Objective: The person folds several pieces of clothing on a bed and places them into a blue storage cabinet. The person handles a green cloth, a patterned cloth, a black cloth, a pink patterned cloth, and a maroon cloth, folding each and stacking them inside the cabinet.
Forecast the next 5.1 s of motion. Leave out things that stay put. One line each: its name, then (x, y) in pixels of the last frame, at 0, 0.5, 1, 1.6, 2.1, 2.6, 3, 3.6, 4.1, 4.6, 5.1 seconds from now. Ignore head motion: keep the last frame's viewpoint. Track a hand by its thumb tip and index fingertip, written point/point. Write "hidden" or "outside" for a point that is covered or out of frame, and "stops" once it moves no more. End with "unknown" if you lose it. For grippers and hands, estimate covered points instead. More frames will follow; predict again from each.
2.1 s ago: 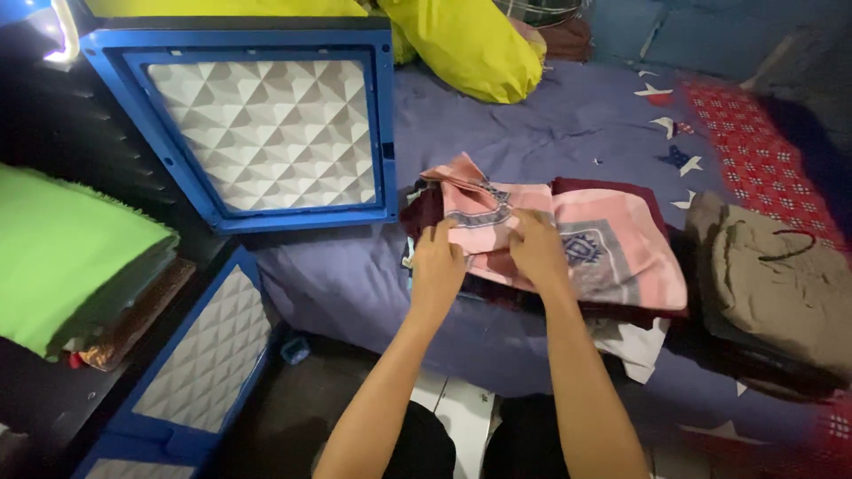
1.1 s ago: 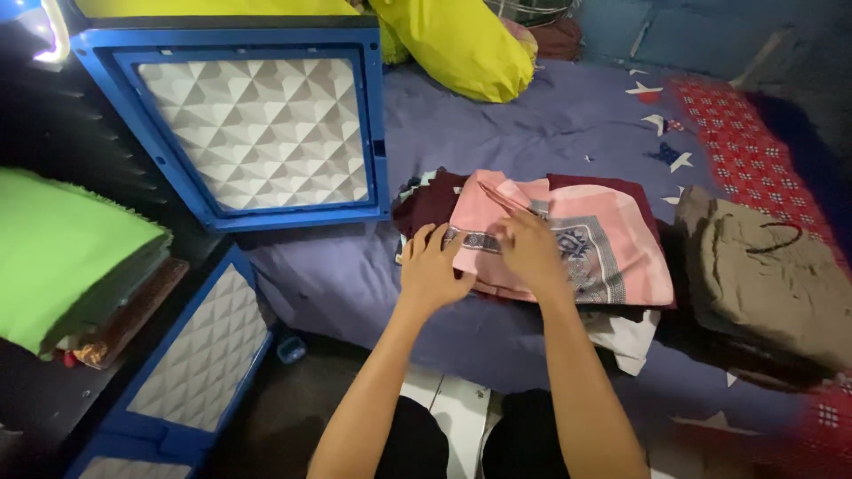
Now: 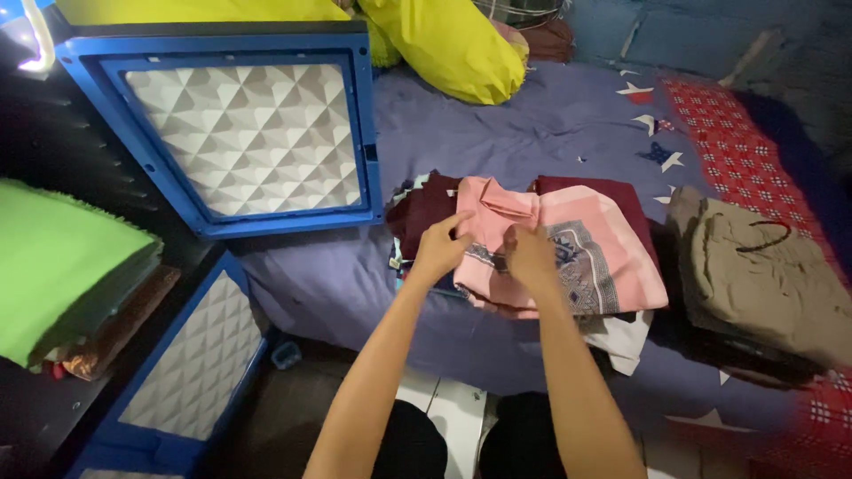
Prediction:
pink patterned cloth: (554, 247) (519, 246) (518, 242) (517, 242) (508, 243) (494, 240) (465, 233) (461, 238) (470, 234) stops
left hand: (473, 238)/(474, 215) (423, 239)/(422, 217) (425, 236)/(423, 213) (465, 239)/(463, 222) (514, 261)/(504, 233) (496, 253)/(499, 232) (447, 231)/(427, 198) (464, 233)/(453, 220) (471, 219)/(461, 211) (470, 213)/(463, 199) (468, 224)/(460, 208)
right hand: (508, 238)/(506, 238) (486, 226)/(485, 205) (503, 234)/(508, 231) (558, 230)/(565, 219) (599, 270)/(629, 271) (555, 230)/(562, 217) (461, 223)/(462, 212) (499, 223)/(509, 214) (518, 225)/(514, 217) (486, 221)/(487, 209) (492, 224)/(498, 217)

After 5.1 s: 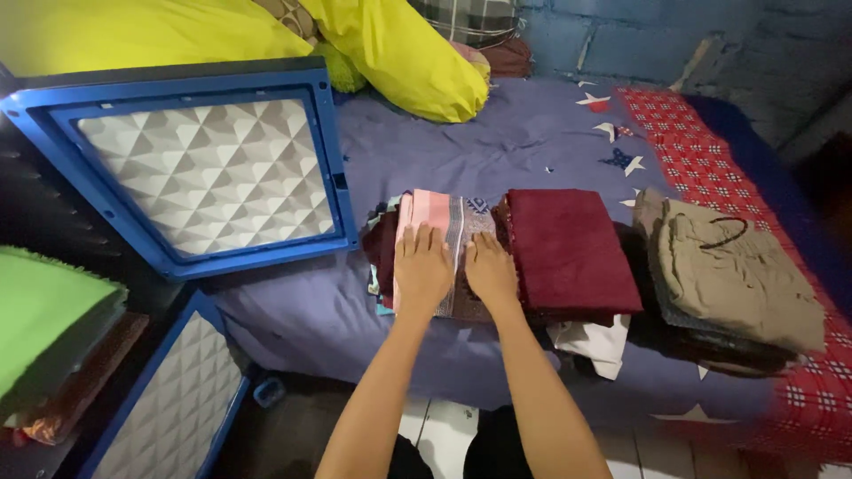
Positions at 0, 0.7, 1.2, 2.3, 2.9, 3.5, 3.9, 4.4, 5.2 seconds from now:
pink patterned cloth: (450, 253) (447, 254) (444, 255) (449, 256) (441, 254) (447, 255) (446, 255) (422, 266) (254, 352)
left hand: (445, 244)/(436, 229) (426, 248)/(420, 229) (429, 247)/(420, 230) (413, 245)/(403, 243) (407, 254)/(405, 233) (430, 248)/(420, 231) (417, 251)/(407, 246) (386, 252)/(373, 247) (213, 344)/(227, 314)
right hand: (469, 243)/(474, 234) (469, 245)/(476, 236) (455, 246)/(460, 232) (486, 252)/(489, 241) (443, 256)/(442, 243) (461, 247)/(463, 236) (488, 246)/(484, 236) (462, 248)/(451, 233) (281, 294)/(262, 280)

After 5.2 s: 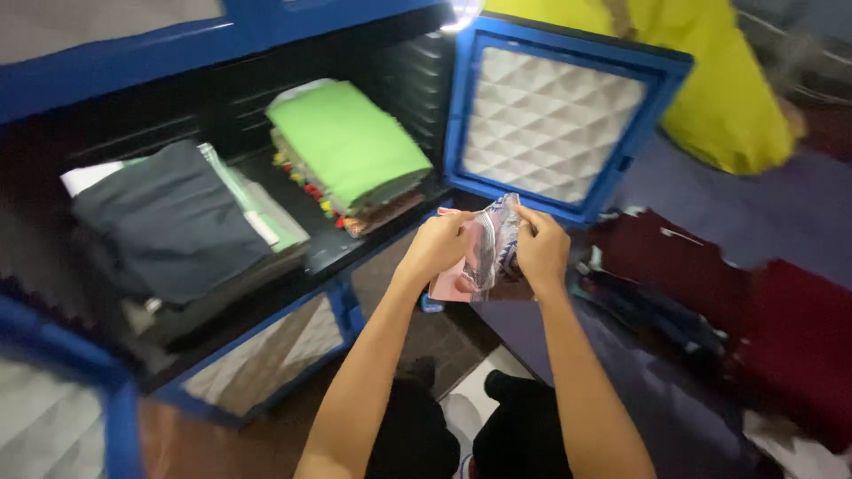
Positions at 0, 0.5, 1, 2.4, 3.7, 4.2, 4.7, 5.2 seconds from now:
pink patterned cloth: (482, 253) (382, 247) (271, 229) (197, 225) (189, 236) (197, 239) (180, 229) (179, 227)
left hand: (465, 230)/(478, 218) (353, 228)/(358, 205) (203, 206)/(202, 179) (164, 242)/(121, 235) (120, 207)/(107, 194) (141, 211)/(112, 195) (154, 241)/(124, 201) (157, 249)/(139, 227)
right hand: (525, 224)/(516, 207) (418, 198)/(404, 181) (302, 179)/(287, 155) (255, 203)/(261, 191) (169, 213)/(157, 183) (177, 196)/(189, 164) (229, 209)/(220, 180) (247, 225)/(241, 211)

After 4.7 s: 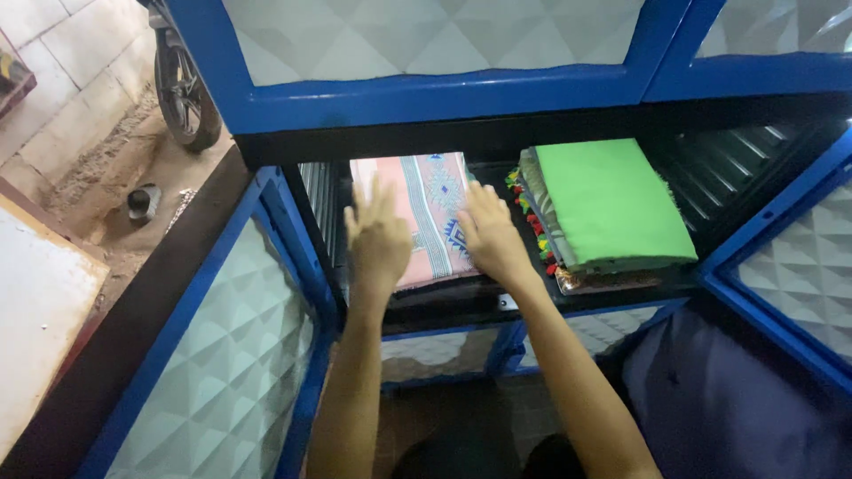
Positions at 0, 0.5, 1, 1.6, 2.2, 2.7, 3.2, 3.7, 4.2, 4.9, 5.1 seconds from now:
left hand: (398, 224)/(393, 181) (393, 226)/(387, 202) (432, 289)/(406, 264) (407, 277)/(399, 269) (393, 255)/(382, 224) (422, 214)/(413, 192) (387, 241)/(381, 212) (420, 235)/(416, 213) (420, 244)/(410, 220) (446, 280)/(437, 258) (455, 282)/(437, 259)
right hand: (461, 216)/(465, 188) (467, 237)/(465, 219) (483, 249)/(492, 259) (482, 248)/(497, 258) (448, 250)/(440, 223) (432, 243)/(422, 218) (444, 240)/(455, 218) (443, 239)/(435, 215) (447, 263)/(446, 228) (475, 273)/(467, 259) (485, 268)/(485, 255)

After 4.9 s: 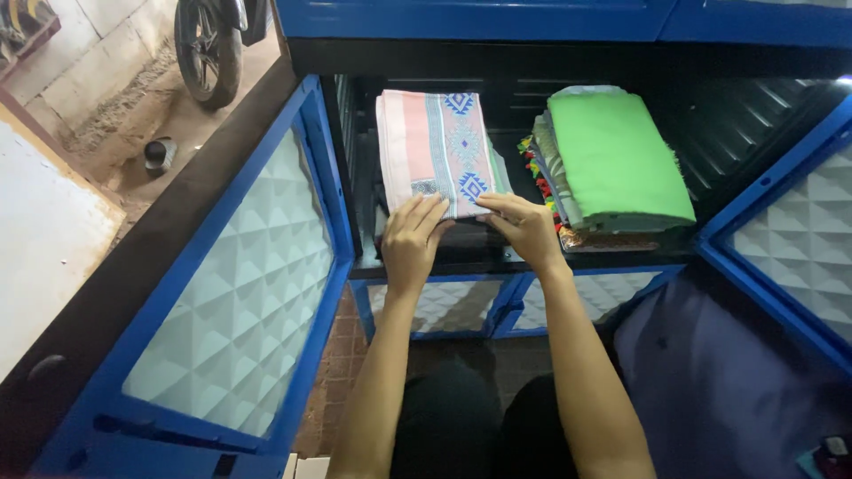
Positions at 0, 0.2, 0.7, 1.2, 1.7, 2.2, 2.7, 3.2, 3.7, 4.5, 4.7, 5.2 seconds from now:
left hand: (454, 224)/(448, 202) (463, 226)/(448, 201) (479, 201)/(475, 194) (476, 213)/(475, 198) (492, 219)/(477, 197) (473, 215)/(467, 197) (476, 215)/(468, 200) (489, 228)/(475, 198) (485, 219)/(474, 198) (493, 237)/(477, 201) (505, 220)/(475, 192) (448, 195)/(444, 175)
right hand: (482, 219)/(476, 204) (492, 215)/(493, 202) (506, 202)/(507, 195) (493, 211)/(495, 202) (499, 214)/(497, 207) (509, 225)/(507, 213) (507, 200)/(504, 188) (506, 213)/(507, 206) (516, 219)/(517, 212) (525, 220)/(526, 220) (544, 185)/(546, 190) (473, 207)/(465, 184)

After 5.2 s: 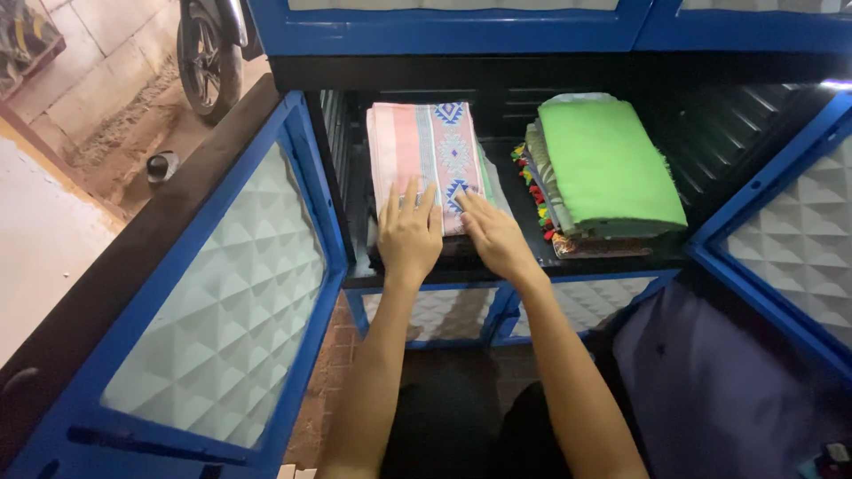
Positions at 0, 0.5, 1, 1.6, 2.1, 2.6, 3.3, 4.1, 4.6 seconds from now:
left hand: (437, 206)/(433, 185) (463, 203)/(451, 189) (571, 248)/(563, 228) (685, 319)/(685, 292) (777, 399)/(794, 375) outside outside outside outside
right hand: (462, 217)/(455, 195) (499, 226)/(492, 214) (568, 264)/(572, 236) (682, 340)/(711, 299) (777, 419)/(821, 383) outside outside outside outside

